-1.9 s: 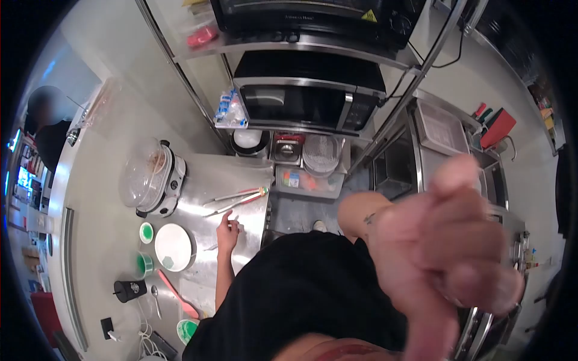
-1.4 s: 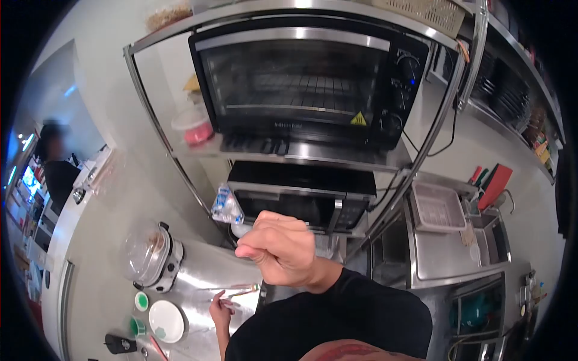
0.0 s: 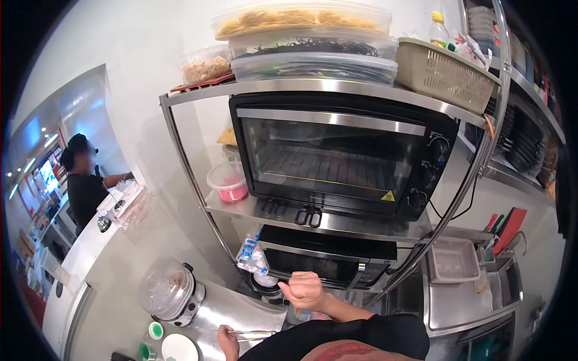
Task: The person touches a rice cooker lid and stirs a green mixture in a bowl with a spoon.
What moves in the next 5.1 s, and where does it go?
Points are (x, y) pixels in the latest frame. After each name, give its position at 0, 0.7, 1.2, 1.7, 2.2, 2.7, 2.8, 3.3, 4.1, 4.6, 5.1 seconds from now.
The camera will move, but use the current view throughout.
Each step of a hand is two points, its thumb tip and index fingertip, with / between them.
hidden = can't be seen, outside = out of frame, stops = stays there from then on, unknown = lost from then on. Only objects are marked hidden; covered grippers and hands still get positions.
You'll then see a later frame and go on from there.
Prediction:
left hand: (227, 327)/(231, 331) (242, 331)/(249, 337) outside/(273, 349) outside unknown
right hand: (280, 284)/(300, 295) (294, 322)/(301, 317) outside outside unknown

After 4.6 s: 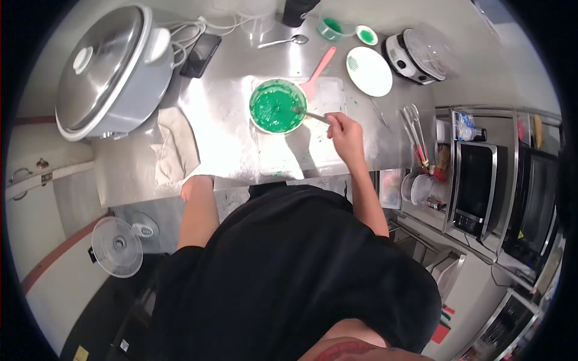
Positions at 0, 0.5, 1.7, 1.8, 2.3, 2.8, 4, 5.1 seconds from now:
metal fork: (312, 116) (303, 109) (307, 104) (301, 111) (298, 111) (300, 121) (300, 121) (305, 118)
right hand: (330, 119)/(328, 120) (312, 109)/(310, 113) (321, 104)/(315, 104) (314, 108)/(308, 110) (311, 112)/(307, 109) (307, 133)/(320, 118) (336, 181)/(348, 172) (315, 120)/(315, 118)

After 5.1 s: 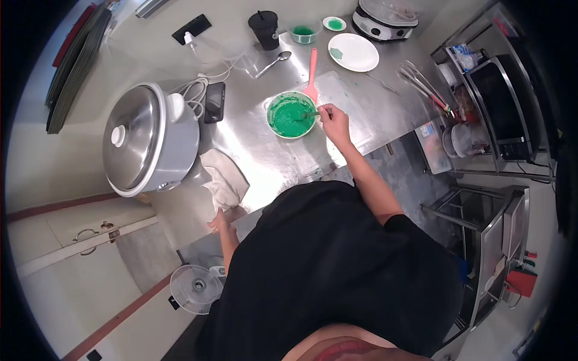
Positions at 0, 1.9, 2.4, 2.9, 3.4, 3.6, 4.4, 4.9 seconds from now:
bowl of green mixture: (292, 115) (292, 115) (292, 115) (292, 115) (292, 115) (292, 115) (299, 134) (302, 147)
metal fork: (313, 114) (322, 104) (311, 106) (310, 109) (314, 110) (311, 111) (326, 125) (323, 138)
left hand: (218, 206)/(207, 223) (229, 191)/(222, 221) stops
right hand: (320, 110)/(320, 110) (331, 100)/(326, 101) (323, 105)/(318, 104) (322, 106)/(317, 107) (329, 107)/(323, 106) (319, 106)/(318, 105) (322, 137)/(322, 130) (334, 131)/(328, 134)

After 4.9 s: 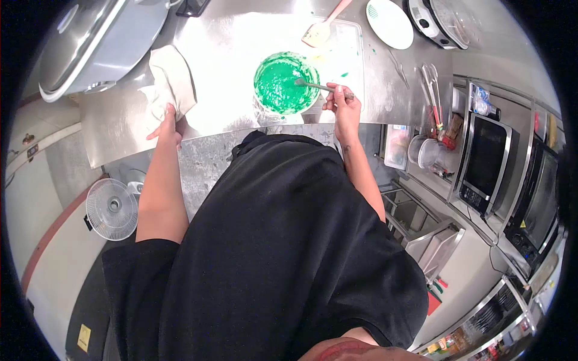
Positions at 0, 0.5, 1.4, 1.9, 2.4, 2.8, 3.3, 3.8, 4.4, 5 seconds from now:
metal fork: (319, 87) (308, 70) (312, 73) (339, 101) (327, 104) (334, 102) (338, 98) (336, 95) (321, 99) (332, 113)
left hand: (170, 102)/(151, 145) (169, 101)/(152, 143) (170, 102)/(161, 128) (171, 103)/(161, 126) (173, 101)/(153, 142) (171, 101)/(156, 135) (172, 101)/(155, 137) (168, 105)/(158, 134) (168, 101)/(159, 130) (171, 101)/(153, 139)
right hand: (338, 86)/(327, 85) (317, 85)/(316, 80) (323, 73)/(325, 76) (355, 117)/(349, 113) (339, 114)/(332, 106) (351, 120)/(346, 112) (354, 109)/(353, 104) (358, 96)/(353, 99) (341, 112)/(335, 106) (356, 142)/(347, 130)

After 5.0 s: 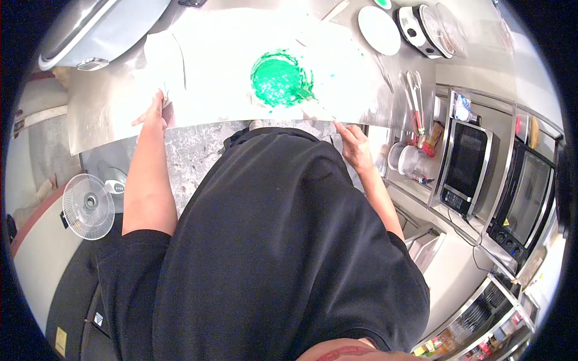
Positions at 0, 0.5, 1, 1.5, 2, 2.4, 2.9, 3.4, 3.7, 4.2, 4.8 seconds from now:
metal fork: (322, 107) (332, 111) (323, 113) (326, 103) (332, 100) (320, 106) (316, 103) (321, 105) (321, 107) (319, 107) (315, 97)
metal spoon: hidden hidden hidden outside outside outside (290, 72) (293, 71) (295, 67) (288, 62) (293, 77)
left hand: (161, 88)/(138, 127) (160, 88)/(136, 129) (160, 88)/(135, 129) (153, 95)/(151, 99) outside outside/(276, 1) (260, 83)/(256, 90) (262, 84)/(257, 83) (258, 80)/(253, 79) (250, 78)/(249, 75) (246, 85)/(253, 82)
right hand: (345, 136)/(337, 123) (355, 142)/(349, 129) (347, 142)/(341, 130) (349, 131)/(345, 120) (340, 129)/(342, 115) (325, 130)/(325, 119) (324, 125)/(323, 113) (334, 128)/(330, 115) (334, 131)/(331, 119) (332, 131)/(330, 116) (335, 124)/(326, 108)

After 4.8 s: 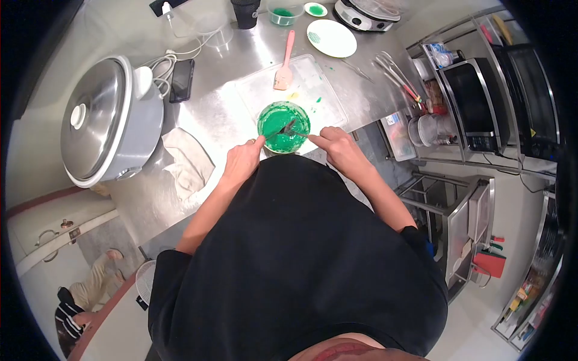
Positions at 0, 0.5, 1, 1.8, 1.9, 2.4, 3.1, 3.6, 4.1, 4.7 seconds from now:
metal fork: (302, 135) (306, 135) (305, 136) (316, 136) (317, 136) (326, 158) (440, 250) (450, 280) (470, 275) hidden
left hand: (254, 148)/(258, 144) (253, 148)/(257, 142) (254, 147)/(258, 142) (255, 147)/(255, 143) (257, 145)/(255, 143) (264, 147)/(258, 146) (407, 214)/(415, 203) (451, 228)/(449, 224) (476, 245)/(475, 243) (445, 258)/(442, 256)
right hand: (326, 146)/(313, 138) (335, 148)/(319, 138) (339, 148)/(320, 137) (351, 150)/(332, 138) (351, 154)/(334, 141) (348, 190)/(341, 174) (434, 266)/(434, 259) (447, 287)/(447, 284) (466, 275)/(469, 274) (466, 253)/(469, 248)

